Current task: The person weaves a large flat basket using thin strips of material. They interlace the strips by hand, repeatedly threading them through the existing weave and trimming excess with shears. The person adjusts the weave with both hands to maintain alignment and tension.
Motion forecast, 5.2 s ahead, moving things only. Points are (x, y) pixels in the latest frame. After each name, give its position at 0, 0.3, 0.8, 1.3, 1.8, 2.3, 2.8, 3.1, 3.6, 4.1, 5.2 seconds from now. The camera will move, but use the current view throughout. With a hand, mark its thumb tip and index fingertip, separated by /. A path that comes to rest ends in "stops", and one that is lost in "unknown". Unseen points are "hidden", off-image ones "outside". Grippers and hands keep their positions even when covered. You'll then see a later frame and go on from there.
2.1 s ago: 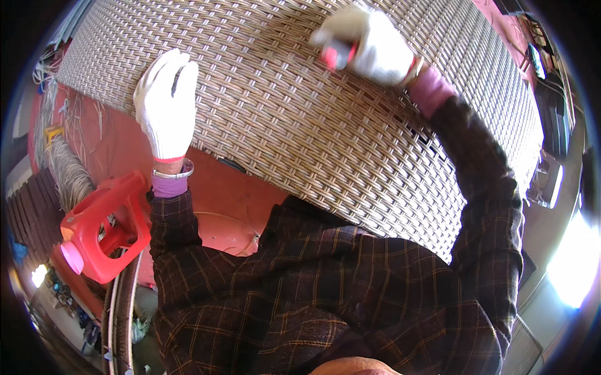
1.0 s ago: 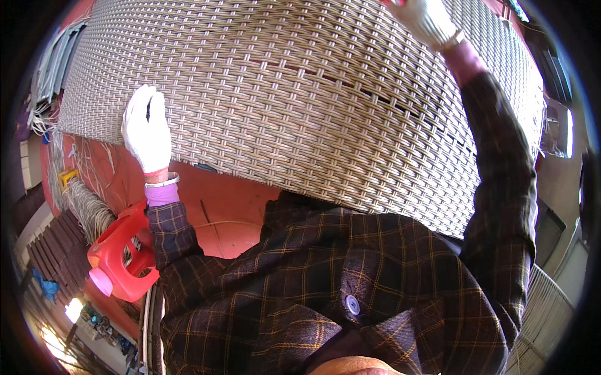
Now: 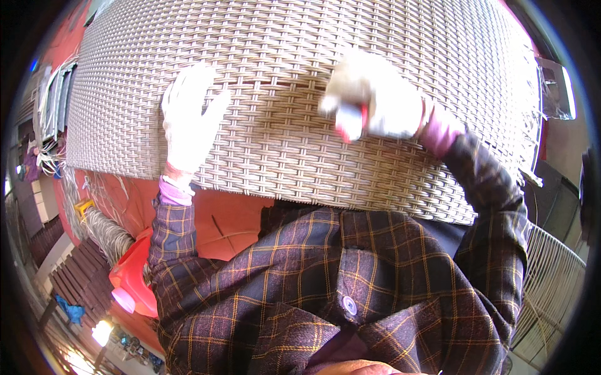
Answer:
red-handled metal cutting tool: (350, 122) (395, 21) (383, 48) (445, 28) (480, 108) (525, 183) (507, 246) (490, 254) (446, 265) (423, 274) (462, 290)
left hand: (224, 98)/(212, 73) (222, 97)/(210, 73) (219, 98)/(208, 74) (215, 96)/(206, 73) (210, 91)/(203, 68) (416, 95)/(428, 59) (487, 84)/(484, 63) (479, 144)/(493, 139) (493, 151)/(505, 144) (460, 182)/(488, 174) (464, 213)/(472, 211)
right hand: (334, 109)/(333, 95) (351, 35)/(345, 41) (373, 45)/(371, 43) (418, 24)/(418, 26) (457, 102)/(458, 96) (514, 164)/(518, 151) (506, 238)/(507, 235) (488, 245)/(484, 240) (442, 261)/(438, 261) (421, 273)/(416, 274) (479, 222)/(487, 216)

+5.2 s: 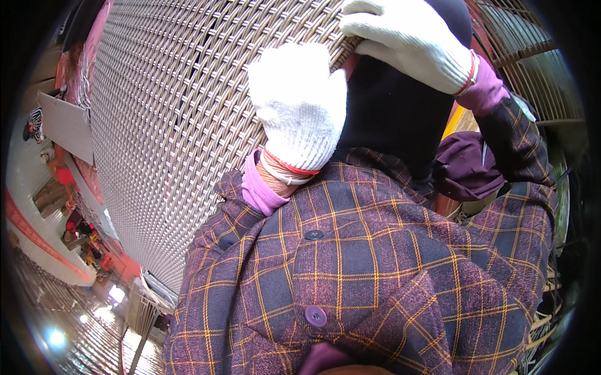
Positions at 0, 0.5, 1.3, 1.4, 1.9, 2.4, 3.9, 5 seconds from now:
left hand: (336, 71)/(325, 64) (340, 71)/(326, 67) (274, 76)/(266, 57) (219, 117)/(212, 110) (268, 168)/(252, 158) (296, 125)/(279, 68) (351, 42)/outside outside
right hand: (366, 45)/(350, 31) (379, 8)/outside (384, 4)/outside (362, 21)/(346, 8) (295, 131)/(273, 128) (345, 97)/(333, 90) outside outside

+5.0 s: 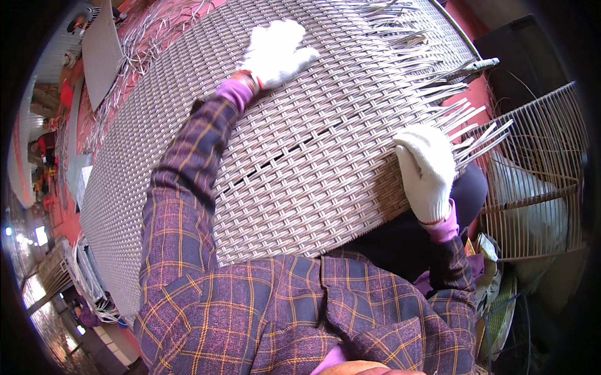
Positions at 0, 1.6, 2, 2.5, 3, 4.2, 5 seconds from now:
left hand: (310, 55)/(296, 31) (303, 176)/(309, 146) (307, 201)/(300, 179) (287, 207)/(278, 183) (309, 200)/(294, 168) (241, 243)/(219, 229) (205, 248)/(191, 239)
right hand: (402, 147)/(401, 139) (404, 132)/(406, 123) (325, 179)/(312, 161) (313, 164)/(305, 149) (311, 161)/(303, 152) (254, 207)/(239, 202) (231, 215)/(221, 212)

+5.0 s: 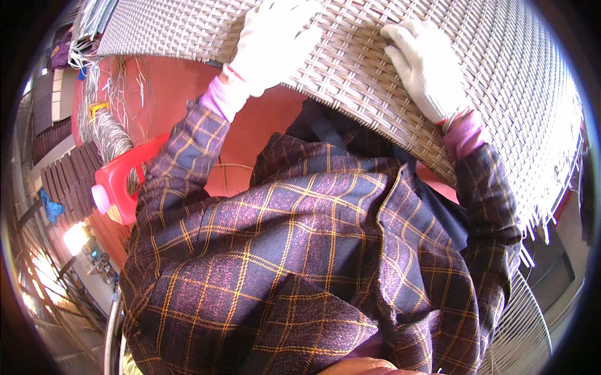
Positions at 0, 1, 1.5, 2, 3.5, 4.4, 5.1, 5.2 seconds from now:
left hand: (313, 32)/(314, 10) outside outside outside outside (396, 17)/(411, 9) (452, 12)/(459, 1) (436, 22)/(449, 14)
right hand: (394, 46)/(390, 33) outside (402, 4)/outside (405, 5)/outside outside (435, 18)/(431, 10) (494, 62)/(491, 52) (491, 63)/(487, 51)

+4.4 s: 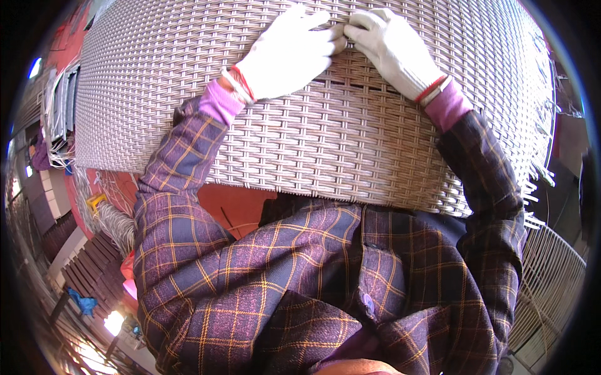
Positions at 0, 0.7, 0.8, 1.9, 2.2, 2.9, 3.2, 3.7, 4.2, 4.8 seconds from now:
left hand: (325, 61)/(336, 42) (376, 20)/(380, 2) (365, 44)/(374, 26) (307, 124)/(316, 96) (310, 126)/(318, 96) (309, 128)/(341, 114) (364, 114)/(393, 106) (394, 141)/(423, 138) (370, 40)/(387, 33) (444, 110)/(453, 104)
right hand: (362, 41)/(356, 32) (434, 62)/(428, 51) (431, 66)/(424, 53) (357, 137)/(355, 110) (354, 129)/(351, 102) (468, 174)/(467, 159) (470, 168)/(467, 154) (464, 169)/(463, 159) (469, 180)/(470, 170) (444, 257)/(446, 259)

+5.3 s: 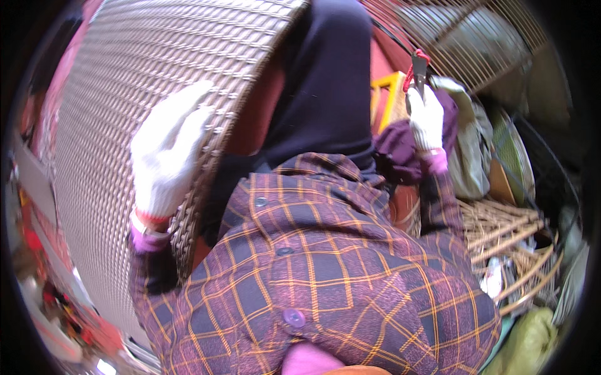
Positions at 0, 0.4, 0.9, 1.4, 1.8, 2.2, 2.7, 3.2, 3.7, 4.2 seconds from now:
red-handled metal cutting tool: (419, 73) (177, 78) (102, 163) (115, 148) (128, 135) (139, 108) (129, 79) (98, 216) (102, 249) (110, 281)
left hand: (202, 117)/(206, 91) (197, 106)/(201, 98) (105, 173)/(104, 169) (96, 146)/(99, 148) (127, 153)/(124, 144) (143, 124)/(140, 121) (129, 94)/(131, 95) (104, 229)/(105, 227) (94, 260)/(96, 259) (117, 288)/(116, 282)
right hand: (411, 93)/(408, 92) (200, 119)/(191, 117) (175, 180)/(160, 173) (175, 168)/(161, 163) (176, 177)/(161, 170) (176, 181)/(158, 174) (180, 185)/(161, 178) (177, 173)/(160, 174) (177, 170)/(163, 170) (153, 237)/(143, 243)

